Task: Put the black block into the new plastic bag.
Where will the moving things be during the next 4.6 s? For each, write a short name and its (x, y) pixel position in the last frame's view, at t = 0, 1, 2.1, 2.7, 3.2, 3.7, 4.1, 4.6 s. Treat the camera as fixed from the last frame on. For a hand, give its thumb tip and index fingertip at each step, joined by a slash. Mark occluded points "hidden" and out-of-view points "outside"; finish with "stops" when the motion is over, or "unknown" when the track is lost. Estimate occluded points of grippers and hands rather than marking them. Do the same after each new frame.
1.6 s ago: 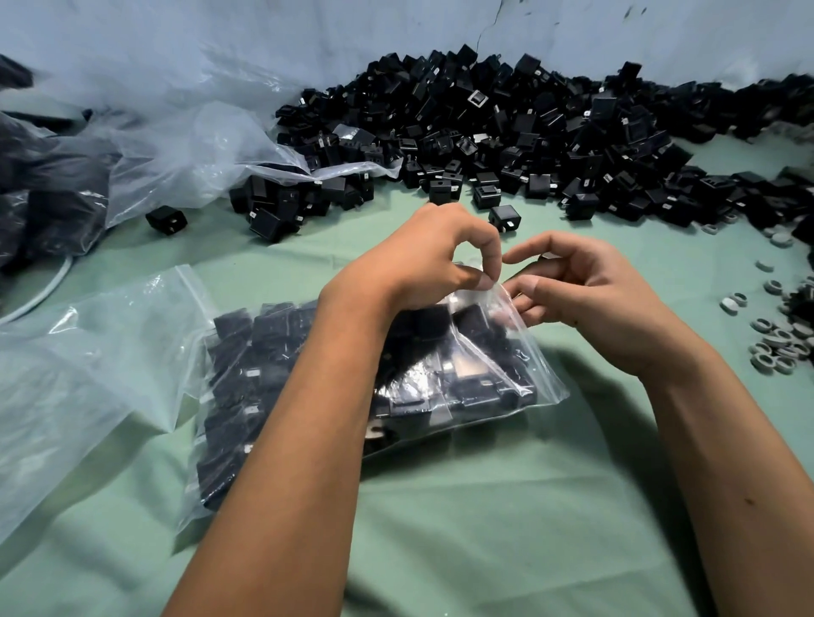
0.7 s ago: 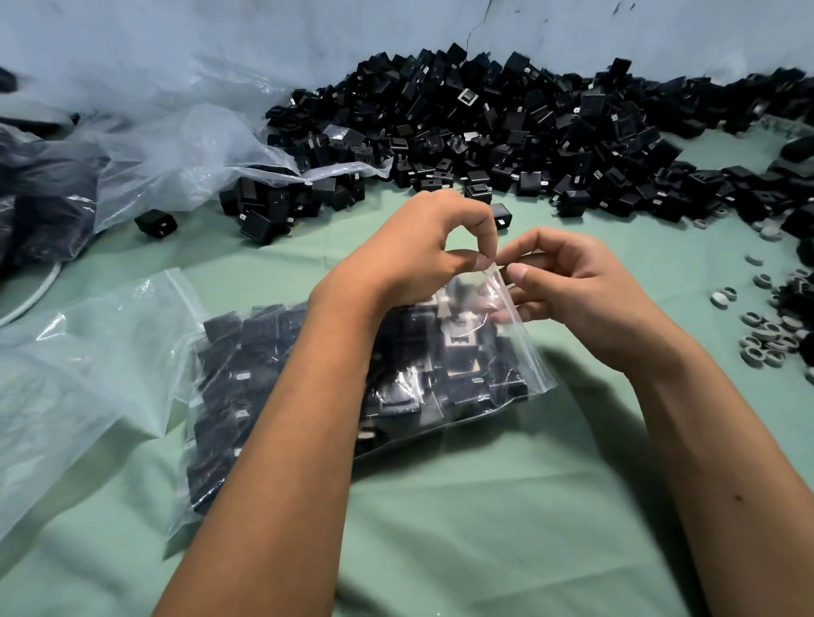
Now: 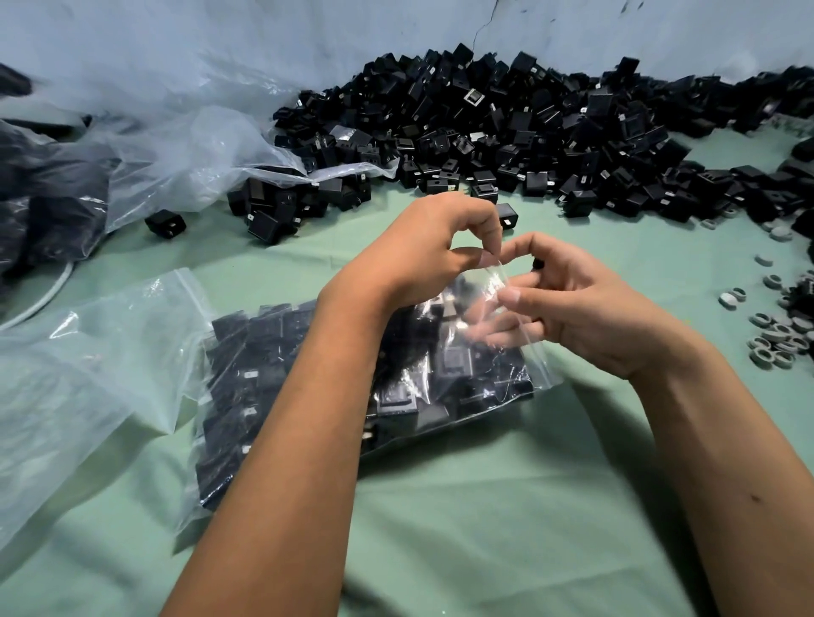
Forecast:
clear zip bag filled with black blocks: (374, 379) (373, 377) (372, 384) (357, 377) (358, 377) (369, 378) (384, 388) (396, 415)
left hand: (490, 257)/(491, 254) (438, 263)/(437, 266) (461, 268)/(478, 261) (519, 286)/(533, 288) (540, 349)/(533, 371) (533, 312)/(507, 332) (544, 300)/(524, 324) (545, 294)/(506, 305)
right hand: (499, 300)/(485, 271) (502, 319)/(505, 307) (486, 286)/(479, 311) (537, 308)/(536, 323) (547, 387)/(560, 412) (545, 372)/(549, 395) (561, 352)/(560, 371) (566, 324)/(566, 343)

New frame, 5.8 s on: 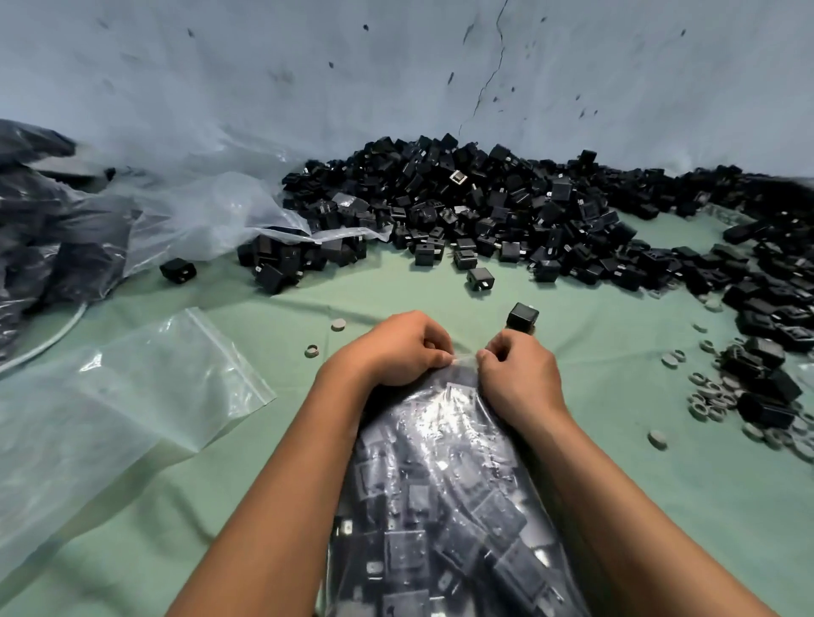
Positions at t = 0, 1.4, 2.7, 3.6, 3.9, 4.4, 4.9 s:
left hand: (450, 355)/(452, 366) (447, 362)/(437, 352) (460, 349)/(451, 347) (454, 351)/(446, 358) (454, 350)/(447, 359) (454, 350)/(448, 352) (449, 354)/(439, 360)
right hand: (483, 348)/(486, 360) (461, 327)/(478, 332) (465, 334)/(469, 355) (457, 340)/(467, 367) (456, 340)/(460, 364) (459, 337)/(472, 369) (457, 335)/(463, 359)

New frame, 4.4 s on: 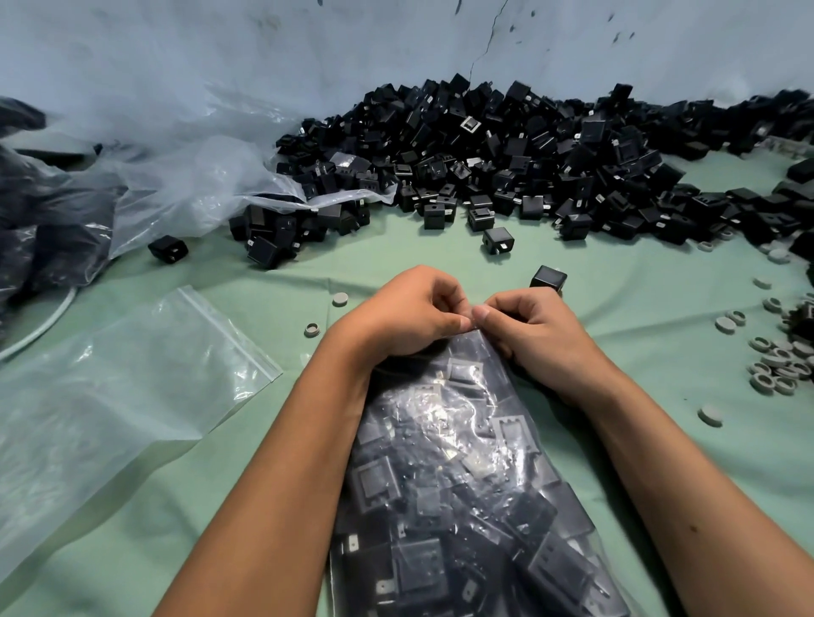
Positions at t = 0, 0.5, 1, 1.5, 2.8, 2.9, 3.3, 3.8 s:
clear zip bag filled with black blocks: (458, 502) (463, 501) (471, 500) (472, 497) (471, 496) (471, 496) (471, 496) (471, 488)
left hand: (469, 323)/(461, 325) (463, 328)/(452, 335) (443, 331)/(435, 339) (430, 333)/(420, 343) (427, 333)/(415, 340) (419, 335)/(406, 341) (401, 339)/(385, 346) (397, 342)/(384, 347)
right hand: (473, 308)/(490, 344) (472, 305)/(478, 332) (466, 305)/(473, 333) (467, 303)/(472, 331) (431, 333)/(447, 343) (431, 335)/(446, 344) (406, 336)/(402, 339) (397, 338)/(408, 348)

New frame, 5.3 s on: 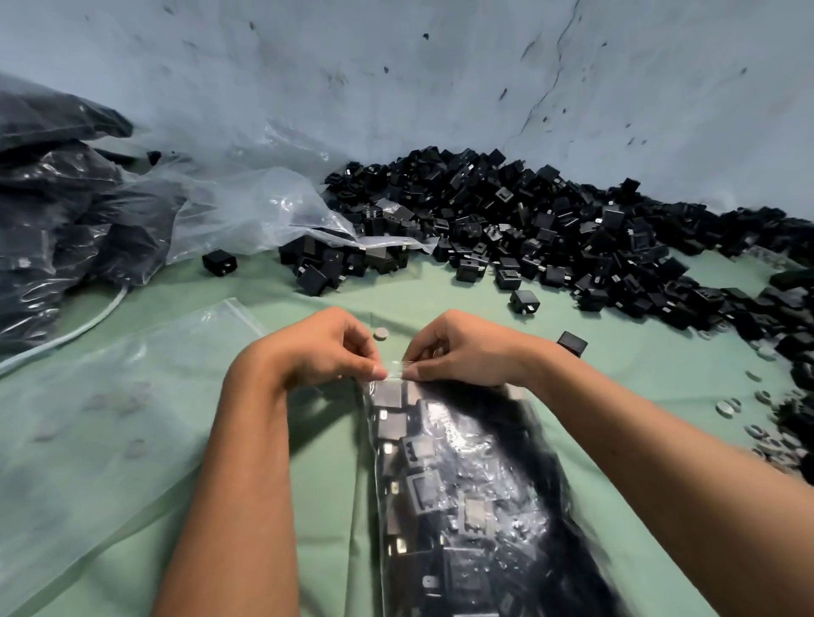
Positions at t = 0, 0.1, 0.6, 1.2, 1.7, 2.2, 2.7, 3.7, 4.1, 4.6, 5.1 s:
clear zip bag filled with black blocks: (483, 515) (483, 515) (479, 522) (483, 516) (484, 519) (491, 525) (492, 534) (489, 535) (495, 534) (487, 535) (487, 537)
left hand: (381, 379)/(373, 380) (384, 378)/(374, 380) (379, 385)/(374, 385) (399, 382)/(394, 381) (397, 386)/(393, 383) (404, 384)/(405, 382) (442, 376)/(439, 381) (463, 370)/(452, 383) (413, 380)/(397, 389) (393, 359)/(341, 379) (366, 377)/(334, 455)
right hand: (406, 371)/(407, 373) (396, 372)/(398, 375) (392, 378)/(391, 380) (422, 350)/(416, 354) (416, 379)/(426, 379) (444, 376)/(448, 383) (453, 375)/(476, 387) (501, 369)/(513, 385) (489, 367)/(510, 379) (500, 359)/(535, 411) (480, 443)/(523, 455)

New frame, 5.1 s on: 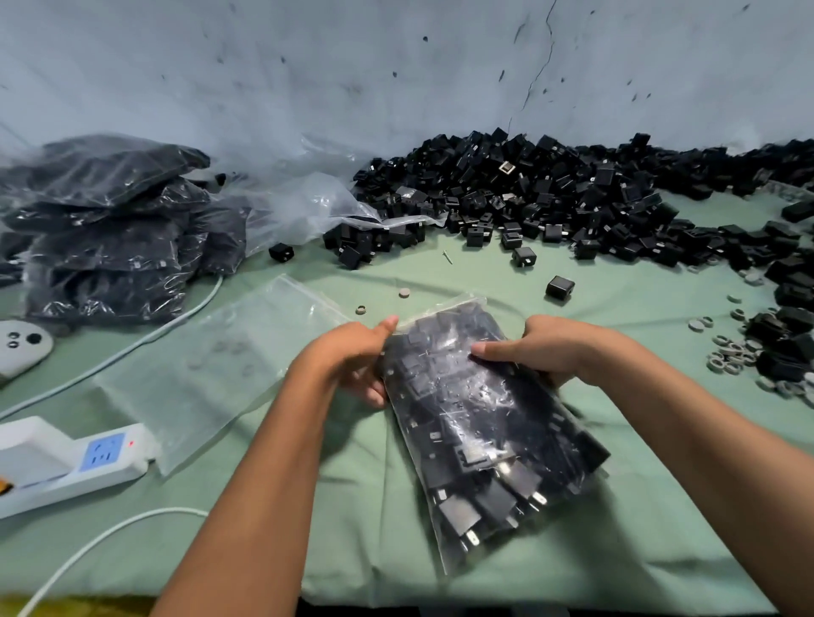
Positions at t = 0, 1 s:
clear zip bag filled with black blocks: (483, 417) (145, 203)
left hand: (392, 317)/(375, 373) (132, 172)/(83, 177)
right hand: (469, 348)/(512, 365) (182, 191)/(203, 187)

